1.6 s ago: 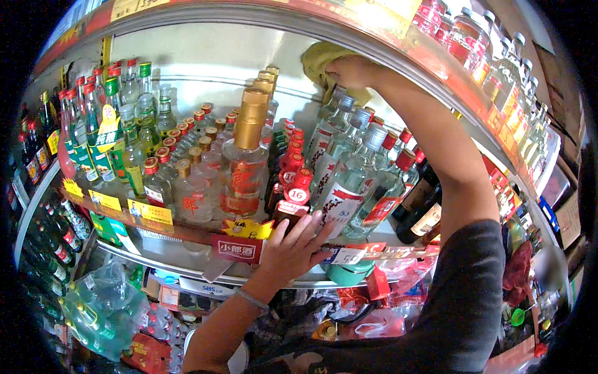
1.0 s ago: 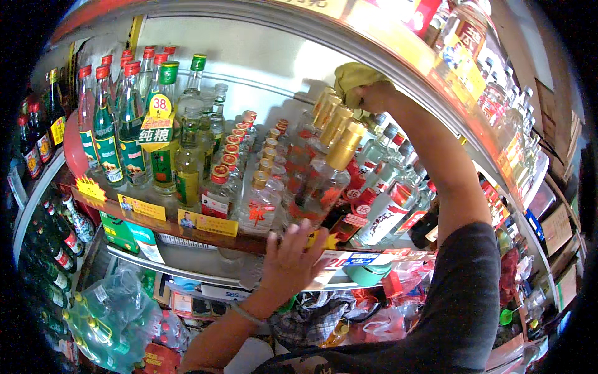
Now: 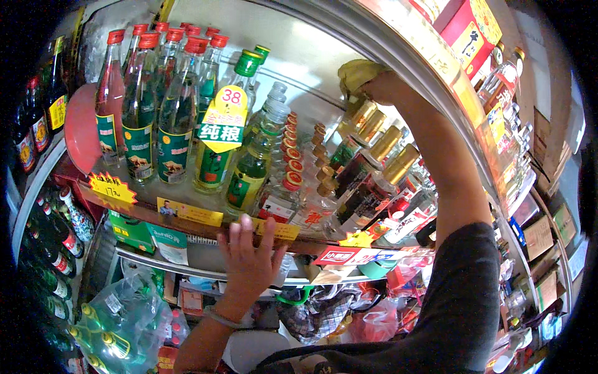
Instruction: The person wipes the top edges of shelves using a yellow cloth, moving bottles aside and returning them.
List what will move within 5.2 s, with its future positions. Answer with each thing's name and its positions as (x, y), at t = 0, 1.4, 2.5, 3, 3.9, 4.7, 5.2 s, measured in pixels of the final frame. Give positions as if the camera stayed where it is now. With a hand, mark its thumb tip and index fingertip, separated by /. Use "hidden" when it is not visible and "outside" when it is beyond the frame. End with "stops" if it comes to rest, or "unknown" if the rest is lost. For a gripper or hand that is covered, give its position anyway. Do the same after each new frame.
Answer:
yellow cloth: (359, 77) (242, 27) (332, 99) (390, 170) (316, 313) (290, 307) (95, 186)
left hand: (282, 248)/(270, 221) (253, 235)/(225, 203) (245, 225)/(216, 192) (275, 212)/(346, 212) (340, 314)/(345, 300) (292, 333)/(281, 293) (75, 174)/(88, 149)
right hand: (365, 93)/(363, 82) (243, 54)/(232, 40) (340, 100)/(338, 94) (386, 187)/(377, 163) (338, 317)/(316, 300) (290, 315)/(293, 292) (182, 323)/(169, 284)

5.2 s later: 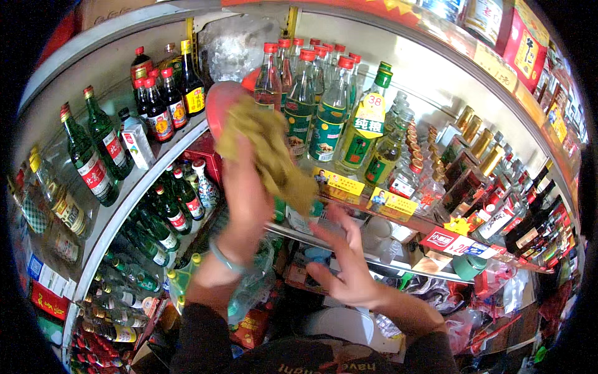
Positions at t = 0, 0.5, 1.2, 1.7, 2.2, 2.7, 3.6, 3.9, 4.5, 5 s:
yellow cloth: (262, 150) (251, 32) (262, 37) (341, 41) (276, 26) (241, 21) (259, 31) (269, 27) (276, 30) (223, 59)
left hand: (247, 138)/(254, 124) (246, 17)/(246, 10) (255, 11)/(261, 12) (343, 10)/(352, 11) (279, 8)/(288, 13) (246, 16)/(238, 20) (262, 18)/(247, 17) (270, 12)/(257, 7) (277, 22)/(268, 18) (212, 44)/(216, 40)
right hand: (313, 260)/(317, 224) (345, 286)/(340, 277) (352, 290)/(346, 288) (363, 296)/(355, 294) (369, 293)/(362, 293) (366, 292)/(359, 292) (363, 289)/(357, 289) (370, 285)/(365, 287) (362, 274)/(356, 276) (358, 278)/(352, 281)

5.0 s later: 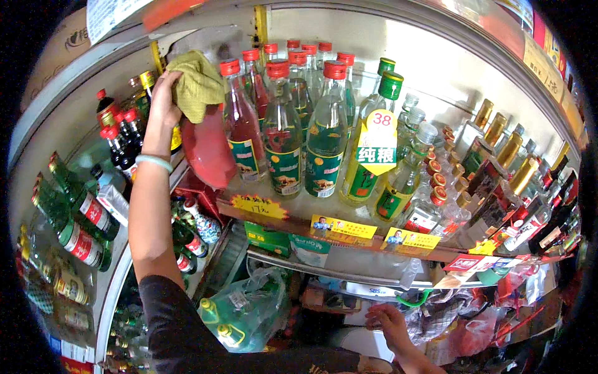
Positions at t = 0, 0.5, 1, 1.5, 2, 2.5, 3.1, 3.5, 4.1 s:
yellow cloth: (196, 84) (223, 181) (380, 184) (409, 46) (312, 18) (288, 26) (292, 15) (316, 12) (284, 30)
left hand: (179, 70)/(185, 64) (169, 161)/(205, 139) (320, 257)/(316, 199) (260, 175)/(224, 148) (272, 184)/(241, 158) (272, 186)/(236, 151) (272, 186)/(240, 152) stops
right hand: (378, 310)/(372, 312) (347, 307)/(339, 287) (404, 191)/(408, 155) (434, 63)/(426, 50) (350, 29)/(316, 26) (318, 30)/(289, 37) (330, 23)/(308, 18) (343, 15)/(331, 3) (309, 27)/(288, 17)

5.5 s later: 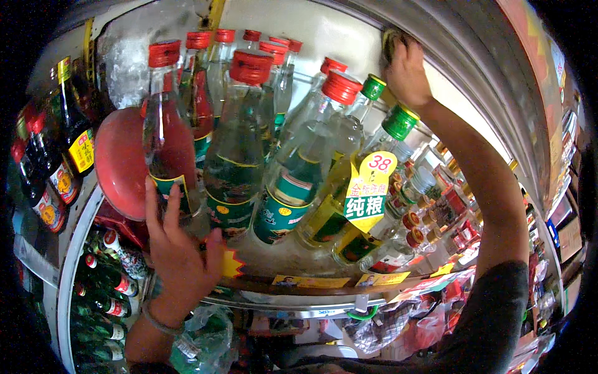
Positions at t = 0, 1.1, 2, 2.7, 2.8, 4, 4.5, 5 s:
yellow cloth: (391, 45) (460, 98) (398, 111) hidden hidden (443, 150) (464, 302) (450, 313)
left hand: (208, 230)/(170, 187) (205, 228)/(168, 187) (208, 226)/(169, 186) (203, 227)/(169, 185) (204, 227)/(169, 185) (201, 223)/(168, 184) (305, 313)/(304, 283) (421, 336)/(417, 321)
right hand: (394, 65)/(397, 37) (458, 122)/(453, 98) (384, 120)/(368, 103) (333, 75)/(312, 68) (334, 81)/(314, 73) (455, 132)/(450, 114) (494, 267)/(483, 251) (480, 309)/(473, 290)

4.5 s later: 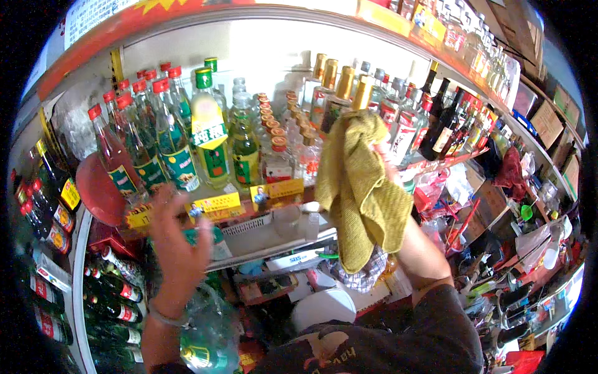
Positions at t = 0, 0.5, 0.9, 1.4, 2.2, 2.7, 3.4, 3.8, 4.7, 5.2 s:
yellow cloth: (361, 185) (378, 208) (384, 240) (412, 213) (412, 66) (396, 56) (314, 42) (300, 46) (351, 55) (315, 50)
left hand: (197, 226)/(179, 198) (356, 241)/(352, 229) (368, 243)/(357, 241) (396, 221)/(390, 213) (348, 189)/(328, 167) (350, 193)/(328, 167) (354, 194)/(334, 170) stops
right hand: (377, 138)/(350, 128) (413, 194)/(391, 177) (403, 226)/(394, 220) (430, 197)/(418, 199) (411, 72)/(403, 60) (396, 42)/(389, 53) (313, 52)/(304, 47) (322, 55)/(313, 52) (365, 56)/(361, 56) (341, 52)/(335, 47)

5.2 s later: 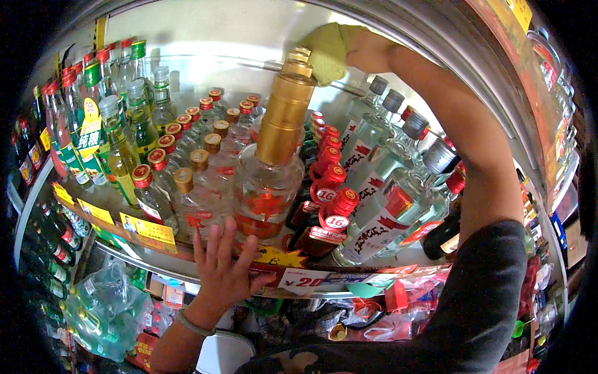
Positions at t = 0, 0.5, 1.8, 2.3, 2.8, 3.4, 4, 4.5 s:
yellow cloth: (327, 50) (373, 67) (337, 57) (350, 67) (379, 71) (387, 72) (437, 114) (448, 97)
right hand: (362, 62)/(359, 55) (398, 79)/(387, 74) (335, 84)/(336, 82) (364, 78)/(366, 77) (395, 88)/(388, 77) (398, 103)/(392, 93) (437, 130)/(438, 124) (459, 123)/(458, 118)

